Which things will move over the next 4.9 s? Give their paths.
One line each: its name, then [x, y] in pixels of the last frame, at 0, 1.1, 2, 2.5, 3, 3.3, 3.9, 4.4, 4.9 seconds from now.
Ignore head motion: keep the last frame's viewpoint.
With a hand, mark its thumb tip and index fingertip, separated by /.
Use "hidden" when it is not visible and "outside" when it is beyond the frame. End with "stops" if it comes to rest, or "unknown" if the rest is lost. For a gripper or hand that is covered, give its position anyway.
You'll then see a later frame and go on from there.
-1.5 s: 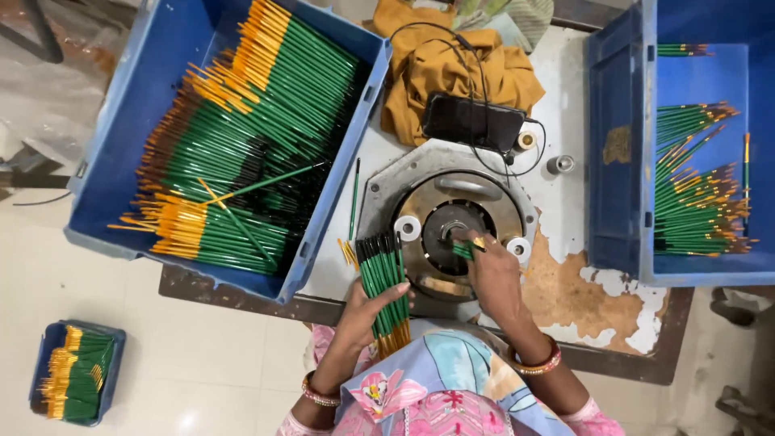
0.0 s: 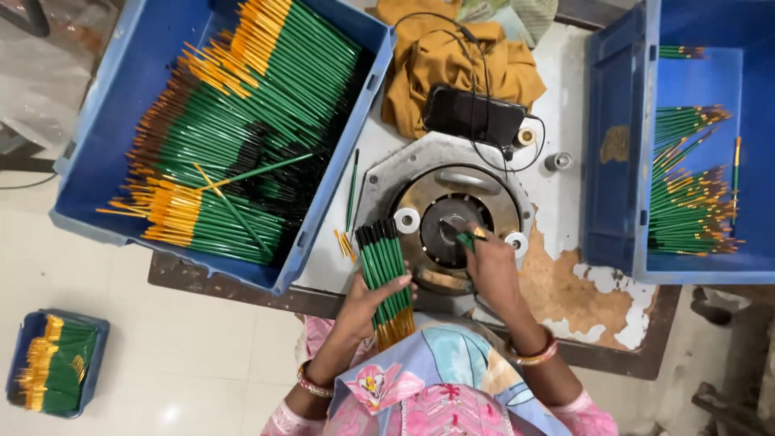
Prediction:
small bunch of green paintbrushes: [472, 243] [465, 243] [446, 267] [537, 247] [464, 239] [468, 245] [454, 263] [465, 237] [482, 240]
left hand: [404, 282]/[403, 269] [398, 271]/[395, 261] [414, 282]/[407, 264] [410, 267]/[408, 258] [400, 275]/[396, 260] [403, 280]/[397, 264] [410, 281]/[401, 262] [402, 280]/[392, 258] [405, 281]/[399, 266]
right hand: [467, 247]/[465, 231] [468, 251]/[468, 231] [436, 272]/[441, 255] [503, 250]/[500, 240] [461, 240]/[461, 221] [464, 247]/[465, 223] [440, 273]/[440, 263] [465, 245]/[465, 226] [465, 243]/[468, 231]

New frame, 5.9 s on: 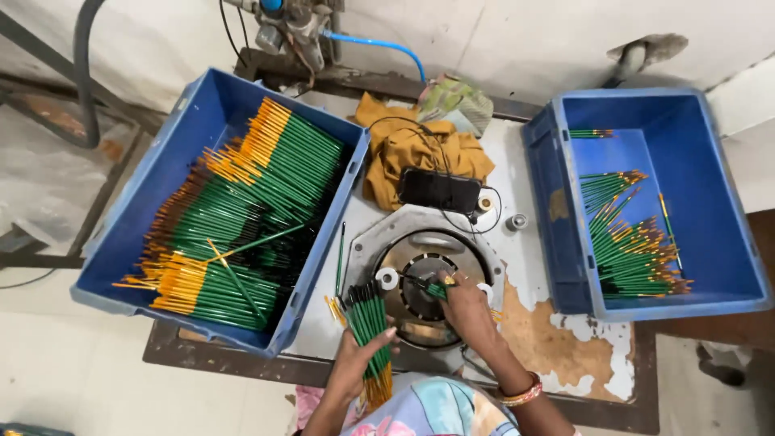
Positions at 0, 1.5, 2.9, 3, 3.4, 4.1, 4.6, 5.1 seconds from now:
bunch of green paintbrushes: [369, 340] [374, 334] [372, 330] [373, 334] [385, 344] [374, 332] [329, 309] [234, 217]
small bunch of green paintbrushes: [442, 293] [446, 290] [446, 290] [447, 290] [431, 330] [445, 290] [482, 299] [466, 327]
left hand: [391, 328]/[388, 317] [391, 330]/[386, 318] [390, 327]/[387, 318] [392, 330]/[385, 318] [405, 344]/[399, 329] [394, 325]/[389, 311] [348, 309]/[342, 290] [250, 217]/[255, 205]
right hand: [444, 295]/[443, 274] [447, 295]/[448, 280] [446, 297]/[444, 273] [447, 297]/[447, 272] [421, 336]/[421, 321] [445, 294]/[445, 272] [461, 284]/[457, 285] [447, 345]/[446, 344]

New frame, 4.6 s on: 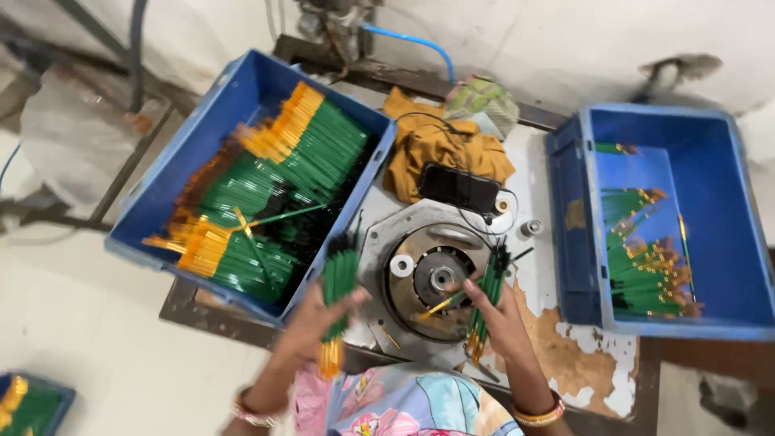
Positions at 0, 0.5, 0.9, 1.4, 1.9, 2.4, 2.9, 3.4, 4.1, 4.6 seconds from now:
bunch of green paintbrushes: [338, 294] [255, 197] [302, 152] hidden hidden hidden hidden hidden hidden hidden
small bunch of green paintbrushes: [488, 300] [469, 328] [454, 338] [383, 342] [435, 349] [422, 351] [419, 349] [416, 342] [429, 355] [433, 357]
single green paintbrush: hidden hidden hidden hidden hidden hidden hidden [533, 330] [499, 234] [499, 234]
left hand: [357, 296]/[352, 278] [270, 199]/[277, 187] [322, 156]/[331, 150] [369, 309]/[385, 296] [448, 362]/[453, 344] [433, 370]/[444, 358] [438, 376]/[442, 360] [435, 364]/[439, 358] [429, 391]/[436, 387] [427, 381]/[442, 374]
right hand: [469, 284]/[464, 284] [448, 343]/[448, 343] [438, 368]/[442, 367] [426, 345]/[427, 338] [449, 306]/[430, 294] [433, 361]/[435, 350] [436, 352]/[440, 339] [536, 307]/[541, 296] [427, 372]/[434, 347] [431, 367]/[429, 359]

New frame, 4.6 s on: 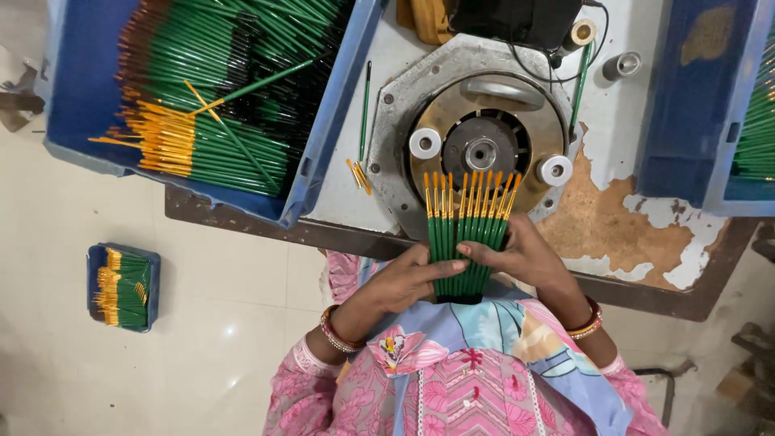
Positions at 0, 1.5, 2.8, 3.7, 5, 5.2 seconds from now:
small bunch of green paintbrushes: [467, 240] outside hidden hidden hidden hidden
thick bunch of green paintbrushes: hidden hidden [215, 42] [205, 53] [448, 219] [435, 217]
left hand: [460, 266]/[477, 255] [304, 151]/[296, 132] [221, 38]/outside [222, 57]/[211, 13] [461, 217]/[469, 179] [434, 208]/[443, 171]
right hand: [465, 251]/[464, 241] outside [765, 113]/[774, 102] [765, 115]/outside [396, 137]/[407, 102] [398, 153]/[412, 128]

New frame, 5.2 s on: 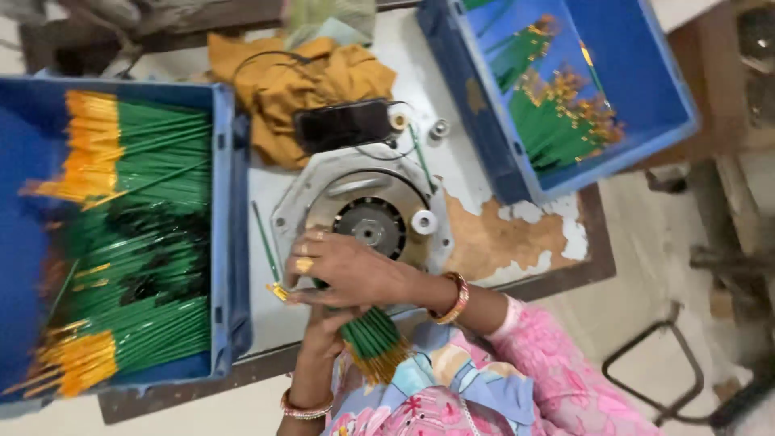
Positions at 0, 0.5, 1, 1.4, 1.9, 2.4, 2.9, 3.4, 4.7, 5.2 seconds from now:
thick bunch of green paintbrushes: [355, 321] [356, 322] [345, 315] [311, 318] [337, 333] [331, 325] [342, 318] [325, 334] stops
small bunch of green paintbrushes: hidden hidden hidden [409, 192] [392, 234] [385, 235] [376, 281] [397, 231] [394, 241] [390, 239]
left hand: [358, 308]/[354, 272] [356, 307]/[343, 276] [361, 298]/[346, 280] [325, 295]/[310, 279] [340, 299]/[331, 286] [341, 307]/[319, 279] [361, 314]/[330, 274] [322, 304]/[317, 287] [333, 305]/[322, 286] [331, 309]/[319, 292]
right hand: [292, 295]/[295, 271] [306, 301]/[300, 289] [357, 294]/[360, 282] [414, 190]/[420, 189] [391, 228]/[393, 226] [375, 238]/[369, 234] [377, 285]/[377, 273] [394, 235]/[399, 231] [391, 243]/[383, 231] [385, 239]/[372, 231]

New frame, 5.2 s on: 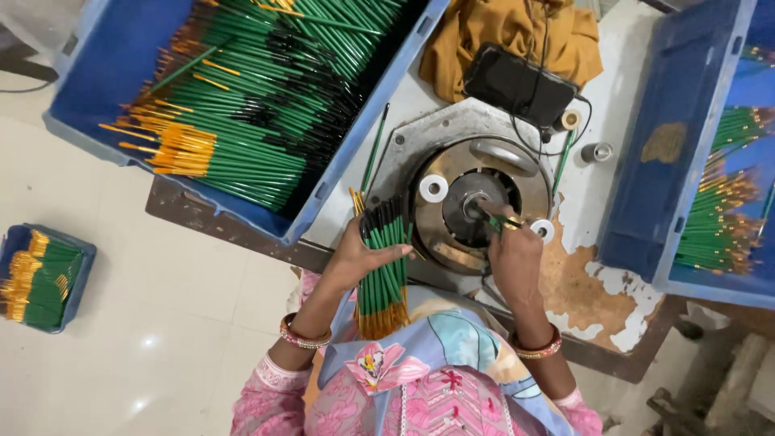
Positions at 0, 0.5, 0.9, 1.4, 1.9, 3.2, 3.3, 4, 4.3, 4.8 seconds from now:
thick bunch of green paintbrushes: [383, 266] [401, 262] [380, 268] [384, 268] [394, 259] [390, 271] [393, 270] [381, 270] [384, 265] [409, 273]
small bunch of green paintbrushes: [499, 223] [495, 254] [491, 228] [495, 223] [519, 206] [504, 290] [520, 248] [499, 224] [501, 224] [512, 219]
left hand: [406, 249]/[401, 226] [429, 257]/[421, 228] [399, 235]/[397, 222] [406, 251]/[400, 224] [421, 255]/[409, 217] [411, 256]/[403, 221] [416, 261]/[407, 223] [399, 242]/[396, 222] [402, 244]/[398, 225] [432, 267]/[432, 244]
right hand: [493, 220]/[488, 205] [480, 251]/[483, 239] [495, 231]/[499, 214] [490, 223]/[487, 205] [501, 207]/[505, 204] [491, 252]/[488, 245] [490, 249]/[492, 236] [501, 233]/[508, 208] [499, 234]/[503, 214] [494, 214]/[485, 226]

